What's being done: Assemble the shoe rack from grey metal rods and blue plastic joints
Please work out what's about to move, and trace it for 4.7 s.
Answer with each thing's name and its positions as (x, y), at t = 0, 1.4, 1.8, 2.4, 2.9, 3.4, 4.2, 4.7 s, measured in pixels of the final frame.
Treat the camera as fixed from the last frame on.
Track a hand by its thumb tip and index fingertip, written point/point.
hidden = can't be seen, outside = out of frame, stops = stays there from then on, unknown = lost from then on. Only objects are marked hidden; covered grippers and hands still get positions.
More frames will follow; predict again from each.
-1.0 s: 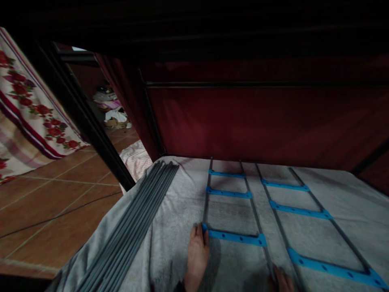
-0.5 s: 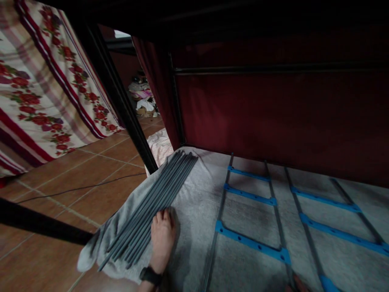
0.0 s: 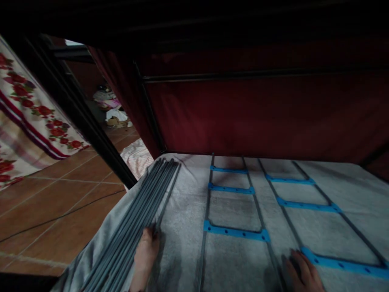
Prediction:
ladder-shaped side frame of grey rods and blue joints: (236, 233) (235, 233) (236, 234) (237, 235) (238, 236) (237, 236) (244, 238) (244, 237)
grey metal rod: (160, 217) (331, 155) (319, 140) (308, 145) (302, 141) (300, 148) (287, 159) (286, 156)
left hand: (154, 233)/(154, 233) (209, 221)/(210, 216) (209, 221)/(211, 218) (209, 223)/(211, 219) (209, 223)/(211, 220) (209, 222)/(212, 218) (212, 229)/(215, 220) (212, 228)/(215, 220)
right hand: (291, 265)/(290, 257) (282, 159)/(286, 172) (265, 159)/(270, 171) (261, 159)/(268, 170) (254, 161)/(264, 173) (255, 161)/(266, 173) (262, 163)/(270, 169) (261, 162)/(270, 168)

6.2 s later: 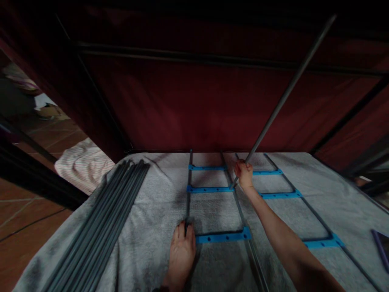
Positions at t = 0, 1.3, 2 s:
left hand: (187, 234)/(191, 226) (189, 233)/(193, 226) (112, 264)/(115, 247)
right hand: (237, 161)/(243, 170) (237, 161)/(242, 169) (245, 202)/(245, 195)

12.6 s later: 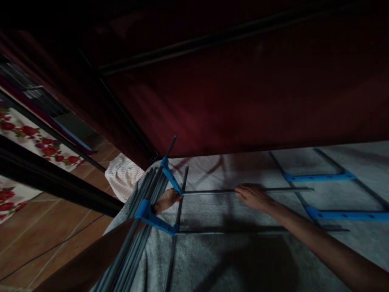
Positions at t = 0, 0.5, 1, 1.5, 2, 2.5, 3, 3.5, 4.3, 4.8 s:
ladder-shaped side frame of grey rods and blue joints: (156, 221) (159, 221) (159, 221) (159, 221) (159, 224) (159, 223) (165, 223) stops
grey metal rod: (261, 231) (261, 231) (261, 231) (262, 235) (261, 232) (270, 240) (276, 249) (275, 249) (280, 253) (279, 255)
grey metal rod: (246, 191) (265, 205) stops
right hand: (238, 194)/(235, 196) (289, 224)/(277, 214) outside outside/(384, 275) (265, 233)/(259, 228) (268, 241)/(262, 237) (256, 246)/(250, 239) (248, 245)/(245, 240) (248, 244)/(246, 240) (249, 246)/(247, 242)

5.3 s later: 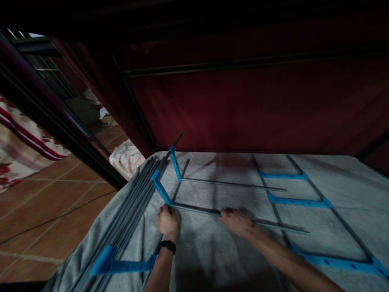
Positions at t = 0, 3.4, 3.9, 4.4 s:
ladder-shaped side frame of grey rods and blue joints: (162, 191) hidden (150, 196) (150, 196)
ladder-shaped side frame of grey rods and blue joints: (300, 202) (322, 204) (310, 200) (321, 202)
grey metal rod: (238, 217) (219, 216) (216, 213) (216, 212)
right hand: (221, 219)/(222, 217) (382, 241)/(361, 223) (373, 235)/(358, 226) outside/(378, 237)

